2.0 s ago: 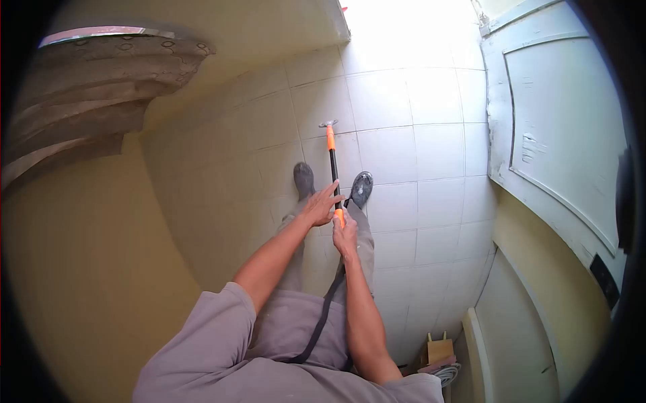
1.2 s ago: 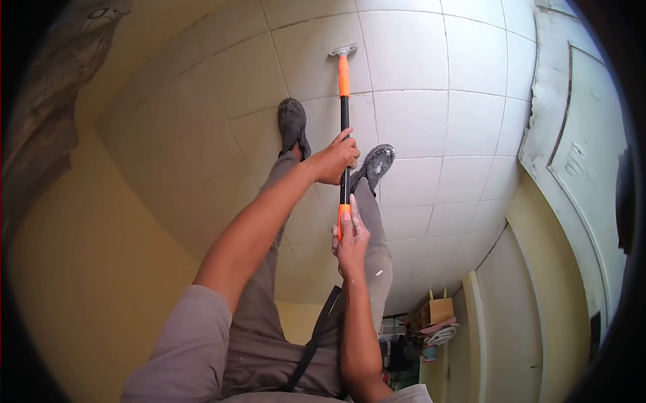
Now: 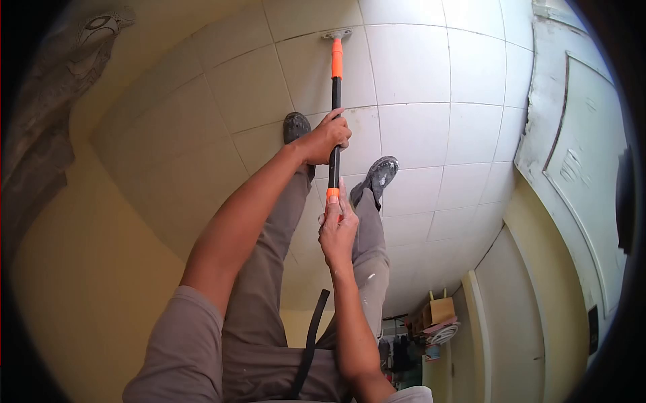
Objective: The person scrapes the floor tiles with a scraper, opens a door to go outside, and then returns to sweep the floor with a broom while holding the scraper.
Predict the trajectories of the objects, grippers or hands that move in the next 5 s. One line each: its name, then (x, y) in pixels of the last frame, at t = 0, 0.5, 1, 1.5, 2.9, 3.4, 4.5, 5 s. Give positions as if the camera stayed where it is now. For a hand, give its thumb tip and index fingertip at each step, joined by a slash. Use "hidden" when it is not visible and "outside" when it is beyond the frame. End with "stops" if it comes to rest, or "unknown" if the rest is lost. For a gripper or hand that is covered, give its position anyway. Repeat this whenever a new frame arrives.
orange and black long-handled scraper: (336, 114) (344, 139) (362, 120) (365, 115) (312, 128) (299, 140) (312, 139) (297, 124)
left hand: (335, 150)/(332, 152) (345, 178)/(342, 177) (359, 157)/(359, 154) (361, 154)/(361, 151) (318, 165)/(315, 163) (309, 178)/(303, 177) (321, 175)/(317, 176) (306, 157)/(302, 160)
right hand: (334, 197)/(340, 182) (344, 220)/(349, 205) (367, 200)/(367, 186) (371, 197)/(373, 180) (320, 206)/(328, 190) (303, 219)/(310, 204) (318, 215)/(326, 199) (306, 201)/(312, 188)

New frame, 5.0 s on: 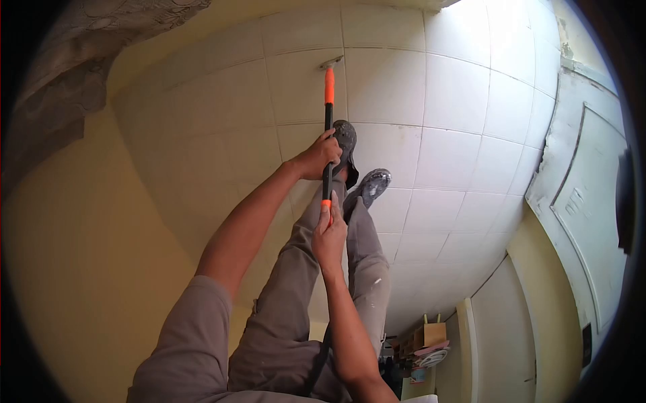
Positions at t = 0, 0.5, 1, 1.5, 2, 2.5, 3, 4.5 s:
orange and black long-handled scraper: (328, 135) (322, 140) (299, 120) (287, 132) (273, 134) (271, 121) (271, 146) (275, 148)
left hand: (331, 166)/(327, 169) (322, 172)/(319, 173) (295, 152)/(292, 154) (287, 161)/(283, 162) (272, 164)/(269, 163) (265, 152)/(264, 150) (267, 173)/(267, 172) (273, 182)/(270, 181)
right hand: (328, 206)/(334, 195) (316, 211)/(325, 196) (286, 188)/(295, 178) (272, 198)/(284, 187) (256, 199)/(268, 188) (248, 189)/(262, 177) (250, 208)/(261, 198) (254, 207)/(267, 198)

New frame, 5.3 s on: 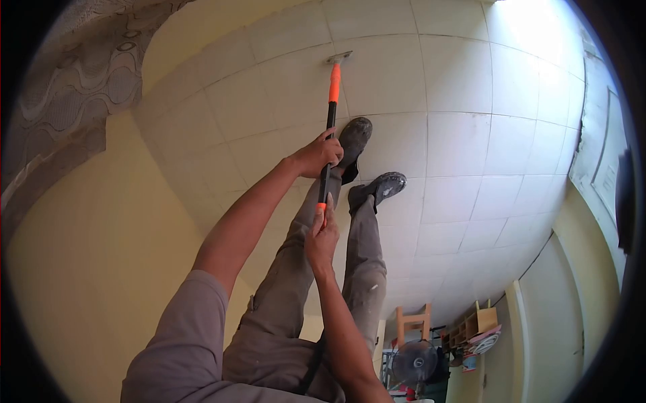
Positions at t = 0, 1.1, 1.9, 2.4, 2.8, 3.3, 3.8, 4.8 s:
orange and black long-handled scraper: (330, 133) (334, 113) (339, 104) (330, 115) (308, 118) (301, 110) (301, 109) (383, 97)
left hand: (331, 170)/(326, 169) (340, 149)/(333, 148) (347, 140)/(340, 140) (340, 137)/(342, 122) (313, 119)/(318, 122) (307, 112)/(312, 115) (307, 110)/(311, 108) (387, 116)/(384, 105)
right hand: (323, 210)/(333, 194) (332, 188)/(340, 176) (345, 180)/(352, 166) (334, 191)/(343, 179) (311, 193)/(319, 182) (297, 184)/(305, 173) (298, 184)/(305, 173) (375, 172)/(378, 161)

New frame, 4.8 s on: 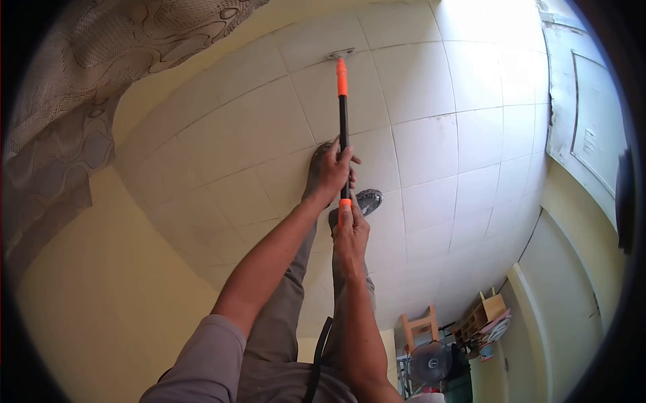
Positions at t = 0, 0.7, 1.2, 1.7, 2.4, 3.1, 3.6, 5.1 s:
orange and black long-handled scraper: (344, 129) (391, 117) (407, 80) (426, 80) (416, 83) (424, 101) (451, 129) (466, 109)
left hand: (351, 147)/(348, 135) (399, 136)/(382, 120) (411, 101)/(406, 93) (429, 96)/(422, 90) (421, 103)/(402, 92) (433, 123)/(419, 111) (461, 152)/(441, 139) (474, 131)/(454, 119)
right hand: (346, 204)/(348, 192) (404, 188)/(400, 180) (427, 152)/(420, 146) (451, 144)/(439, 142) (440, 154)/(431, 153) (453, 177)/(445, 172) (474, 202)/(463, 199) (489, 180)/(475, 180)

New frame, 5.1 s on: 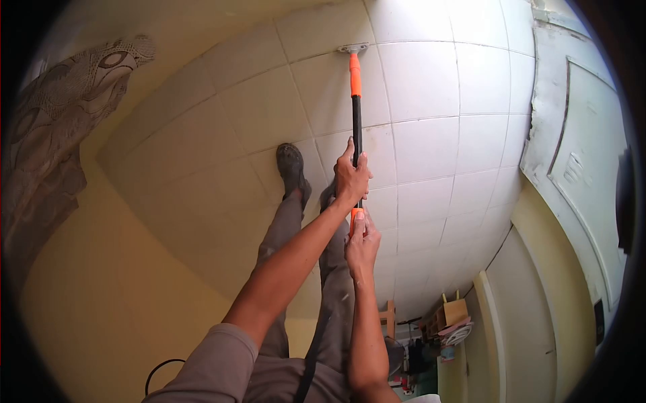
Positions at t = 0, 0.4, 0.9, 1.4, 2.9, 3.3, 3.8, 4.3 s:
orange and black long-handled scraper: (357, 131) (366, 97) (370, 110) (373, 88) (381, 120) (380, 114) (380, 97) (368, 141)
left hand: (365, 155)/(350, 139) (376, 115)/(356, 101) (378, 135)/(360, 117) (382, 114)/(362, 99) (390, 145)/(371, 130) (388, 139)/(370, 121) (390, 119)/(369, 103) (376, 169)/(360, 152)
right hand: (362, 212)/(358, 206) (375, 178)/(366, 175) (385, 191)/(375, 186) (388, 166)/(375, 164) (394, 203)/(383, 199) (394, 194)/(381, 192) (395, 178)/(383, 173) (373, 223)/(365, 219)

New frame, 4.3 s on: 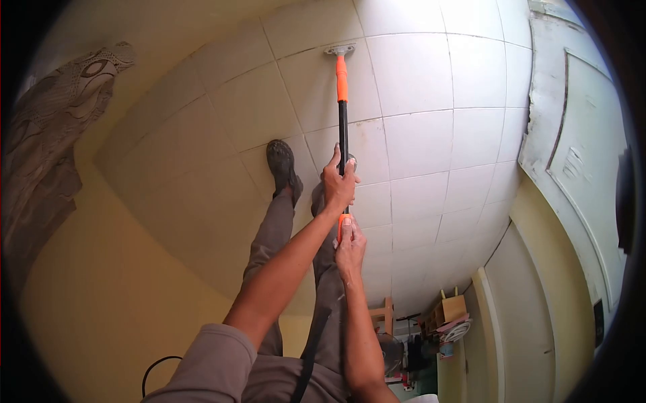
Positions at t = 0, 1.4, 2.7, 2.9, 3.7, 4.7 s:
orange and black long-handled scraper: (343, 134) (343, 123) (364, 158) (371, 137) (405, 126) (435, 100)
left hand: (351, 162)/(337, 145) (350, 150)/(336, 133) (370, 185)/(356, 167) (377, 162)/(361, 144) (410, 149)/(393, 130) (445, 120)/(422, 107)
right hand: (347, 218)/(342, 214) (346, 205)/(346, 201) (362, 238)/(352, 238) (369, 215)/(356, 219) (399, 202)/(386, 201) (448, 177)/(439, 175)

